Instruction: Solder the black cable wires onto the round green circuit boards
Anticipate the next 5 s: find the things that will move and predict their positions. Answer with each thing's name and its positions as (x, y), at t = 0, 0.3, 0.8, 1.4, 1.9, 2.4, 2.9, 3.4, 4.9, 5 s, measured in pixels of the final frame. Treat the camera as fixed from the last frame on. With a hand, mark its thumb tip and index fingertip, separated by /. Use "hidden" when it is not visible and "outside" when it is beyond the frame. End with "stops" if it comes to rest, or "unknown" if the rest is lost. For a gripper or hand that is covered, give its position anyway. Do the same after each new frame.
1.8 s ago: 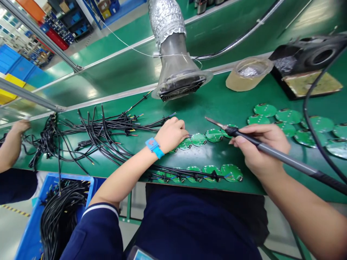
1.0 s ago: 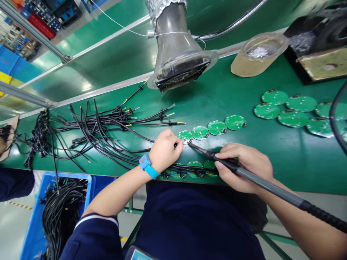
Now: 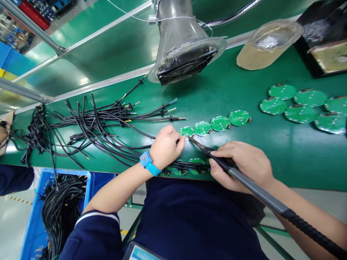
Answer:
soldering iron: (247, 182) (239, 183) (247, 172) (247, 172) (290, 163) (301, 170) (293, 177) (283, 177) (277, 173) (277, 173)
black cable: (138, 119) (138, 119) (138, 119) (138, 119) (141, 119) (146, 117) (147, 122) stops
left hand: (183, 137)/(181, 142) (183, 137)/(181, 143) (182, 135)/(182, 139) (182, 133)/(181, 138) (183, 128)/(180, 128) (190, 118)/(189, 116) (203, 133)/(199, 132) (204, 134)/(196, 135) (199, 131)/(198, 134) (199, 132)/(198, 135)
right hand: (211, 159)/(213, 156) (208, 158)/(211, 156) (210, 152)/(212, 149) (209, 152)/(211, 149) (244, 143)/(250, 141) (249, 150)/(259, 147) (247, 158)/(255, 157) (237, 156)/(243, 155) (231, 149)/(238, 148) (230, 150)/(236, 147)

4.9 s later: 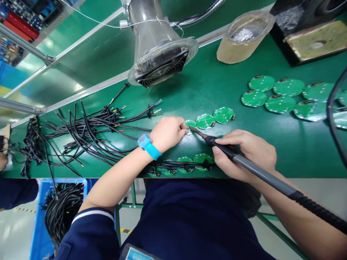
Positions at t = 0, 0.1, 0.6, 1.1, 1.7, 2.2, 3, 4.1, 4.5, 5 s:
soldering iron: (252, 168) (252, 168) (261, 163) (259, 156) (293, 153) (307, 163) (283, 169) (285, 166) (281, 155) (279, 154)
black cable: (127, 128) (128, 128) (127, 127) (127, 128) (142, 129) stops
black cable: (129, 119) (129, 119) (129, 119) (129, 119) (116, 120) (115, 122) (138, 123) (140, 124) stops
left hand: (185, 130)/(184, 134) (185, 131)/(184, 134) (182, 128)/(182, 135) (181, 127)/(182, 134) (158, 113)/(158, 113) (167, 112)/(165, 111) (202, 126)/(198, 132) (201, 125)/(198, 131) stops
right hand: (212, 147)/(217, 145) (212, 147)/(216, 145) (220, 145)/(224, 142) (220, 142)/(224, 140) (247, 137)/(254, 132) (256, 144)/(265, 139) (241, 151)/(247, 147) (242, 145)/(247, 141) (239, 139)/(245, 136) (240, 139)/(245, 135)

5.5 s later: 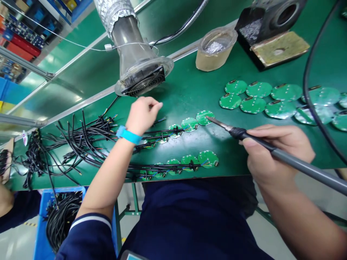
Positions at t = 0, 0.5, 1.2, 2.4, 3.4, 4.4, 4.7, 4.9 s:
soldering iron: (282, 155) (292, 161) (275, 159) (282, 152) (275, 153) (296, 161) outside outside
black cable: (117, 124) (127, 129) (139, 130) (139, 131) (138, 131) (137, 131) (135, 133) (131, 133)
left hand: (166, 109)/(164, 115) (186, 116)/(186, 118) (203, 122)/(198, 128) (201, 121)/(199, 127) (202, 122)/(198, 125) (201, 121)/(199, 126) (199, 121)/(196, 127) (198, 119)/(196, 127)
right hand: (242, 138)/(248, 135) (251, 142)/(257, 139) (239, 142)/(245, 138) (243, 136)/(250, 132) (235, 135)/(240, 132) (252, 141)/(260, 138) (324, 119)/(336, 115) outside

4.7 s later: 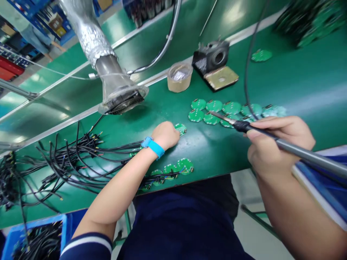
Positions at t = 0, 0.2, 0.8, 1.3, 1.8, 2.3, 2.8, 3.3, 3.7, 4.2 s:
soldering iron: (282, 144) (334, 82) (233, 67) stops
bundle of black cables with red leads: hidden hidden hidden hidden hidden (34, 192) (55, 191) (35, 196) (12, 221) (24, 186)
white tie strip: hidden hidden hidden hidden (166, 178) (77, 154) (59, 146) (43, 138) outside (65, 102)
black cable: (122, 148) (118, 148) (125, 144) (118, 145) hidden hidden hidden (113, 158) stops
left hand: (175, 133)/(174, 138) (174, 132)/(174, 139) (176, 127)/(172, 134) (179, 131)/(173, 131) unknown
right hand: (247, 129)/(252, 126) (277, 71)/(283, 71) outside unknown

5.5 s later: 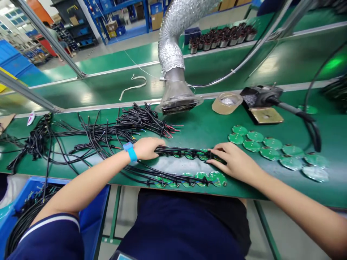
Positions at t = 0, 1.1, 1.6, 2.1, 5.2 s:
soldering iron: (290, 109) (290, 109) (294, 103) (236, 151) hidden
black cable: (160, 149) (166, 167) stops
black cable with red leads: hidden (141, 120) (131, 110) (141, 131) (143, 129)
left hand: (159, 156)/(163, 150) (151, 124)/(158, 119) (125, 77)/(136, 86) (169, 148)/(167, 149) (168, 146)/(166, 149)
right hand: (209, 160)/(207, 151) (273, 115)/(286, 105) (298, 101)/(304, 99) (221, 150)/(227, 148) unknown

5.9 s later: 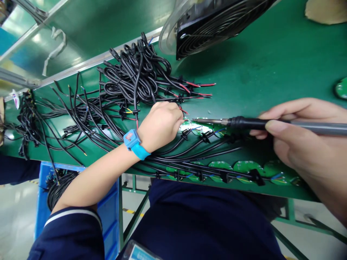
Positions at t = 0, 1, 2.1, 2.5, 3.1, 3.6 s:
soldering iron: (298, 126) (297, 126) (310, 126) (344, 124) outside outside
black cable with red leads: (137, 97) (136, 96) (136, 95) (135, 99) (120, 129) hidden
left hand: (182, 119)/(179, 124) (183, 119)/(178, 123) (185, 122)/(179, 126) (188, 119)/(182, 121) (121, 87)/(141, 84) (208, 127)/(200, 129)
right hand: (259, 123)/(259, 118) (261, 121)/(263, 118) (267, 119)/(272, 117) unknown

